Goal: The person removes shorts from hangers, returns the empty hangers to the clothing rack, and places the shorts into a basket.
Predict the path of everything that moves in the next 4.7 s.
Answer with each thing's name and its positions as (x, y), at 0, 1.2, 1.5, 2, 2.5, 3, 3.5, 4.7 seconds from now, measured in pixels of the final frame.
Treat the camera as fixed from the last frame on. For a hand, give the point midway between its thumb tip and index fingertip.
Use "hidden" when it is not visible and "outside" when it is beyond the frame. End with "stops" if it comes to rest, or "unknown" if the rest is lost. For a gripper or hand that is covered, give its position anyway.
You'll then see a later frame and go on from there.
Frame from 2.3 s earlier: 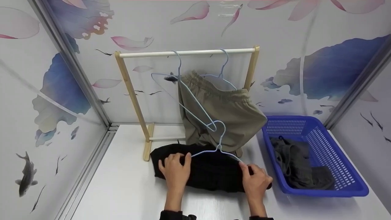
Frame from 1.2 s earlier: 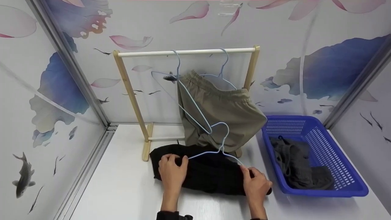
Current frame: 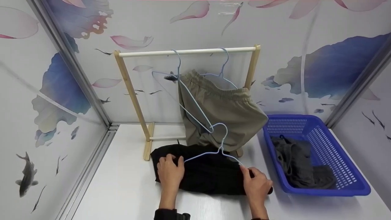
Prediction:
left hand: (182, 158) (175, 157) (174, 157) (173, 158) (171, 159) (170, 159) (169, 161) (165, 160)

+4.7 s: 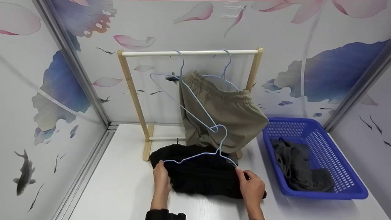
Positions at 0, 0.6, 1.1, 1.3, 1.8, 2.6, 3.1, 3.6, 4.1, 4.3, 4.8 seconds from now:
light blue wire hanger: (217, 155) (217, 154) (215, 153) (215, 153) (215, 153) (213, 154) (211, 154) (209, 156) (207, 158) stops
left hand: (164, 161) (165, 161) (167, 159) (167, 159) (168, 158) (172, 154) (181, 154) (195, 157) (204, 157) stops
right hand: (241, 171) (240, 171) (237, 170) (237, 171) (236, 171) (235, 171) (233, 171) stops

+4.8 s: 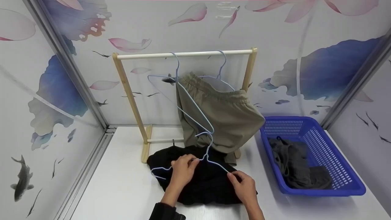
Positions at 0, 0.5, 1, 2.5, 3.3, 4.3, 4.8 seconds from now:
light blue wire hanger: (205, 161) (204, 161) (200, 160) (196, 157) (193, 156) (191, 155) (190, 155)
left hand: (202, 160) (201, 161) (198, 159) (192, 157) (190, 156) stops
right hand: (231, 174) (233, 173) (237, 171) (244, 170) (244, 173) stops

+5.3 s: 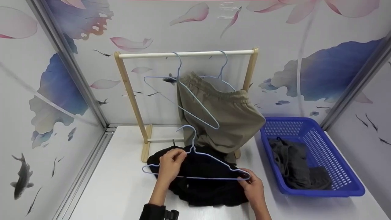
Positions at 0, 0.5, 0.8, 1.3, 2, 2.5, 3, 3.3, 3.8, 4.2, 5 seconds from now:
light blue wire hanger: (192, 153) (194, 153) (194, 153) (198, 154) (204, 157) (207, 155) (212, 151) (214, 149) (219, 146) (222, 145) (229, 135)
left hand: (190, 154) (191, 153) (191, 152) (195, 154) (201, 156) (203, 155) (200, 150) (199, 148) (198, 148) stops
right hand: (240, 173) (241, 175) (242, 172) (242, 171) (241, 175) (245, 174) (248, 173) (250, 173) (254, 172) (255, 173) (257, 168)

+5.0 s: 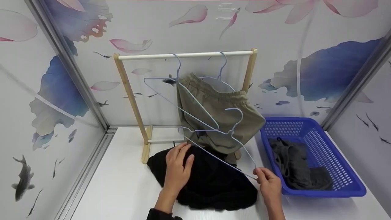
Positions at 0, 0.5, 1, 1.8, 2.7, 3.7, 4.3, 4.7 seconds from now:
light blue wire hanger: (229, 136) (231, 126) (230, 117) (226, 106) (219, 94) (209, 85) stops
left hand: (195, 150) (194, 147) (194, 147) (197, 144) (200, 137) stops
right hand: (258, 169) (260, 160) (262, 152) (263, 140) (259, 127) (251, 116) stops

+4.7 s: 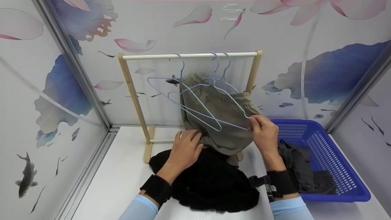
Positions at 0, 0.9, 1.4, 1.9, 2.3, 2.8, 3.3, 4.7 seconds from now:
left hand: (204, 139) (205, 137) (203, 138) (200, 141) (196, 146) (195, 152) (195, 157) (194, 165)
right hand: (253, 119) (255, 125) (261, 131) (255, 141) (247, 149) (239, 156) (234, 161) (207, 184)

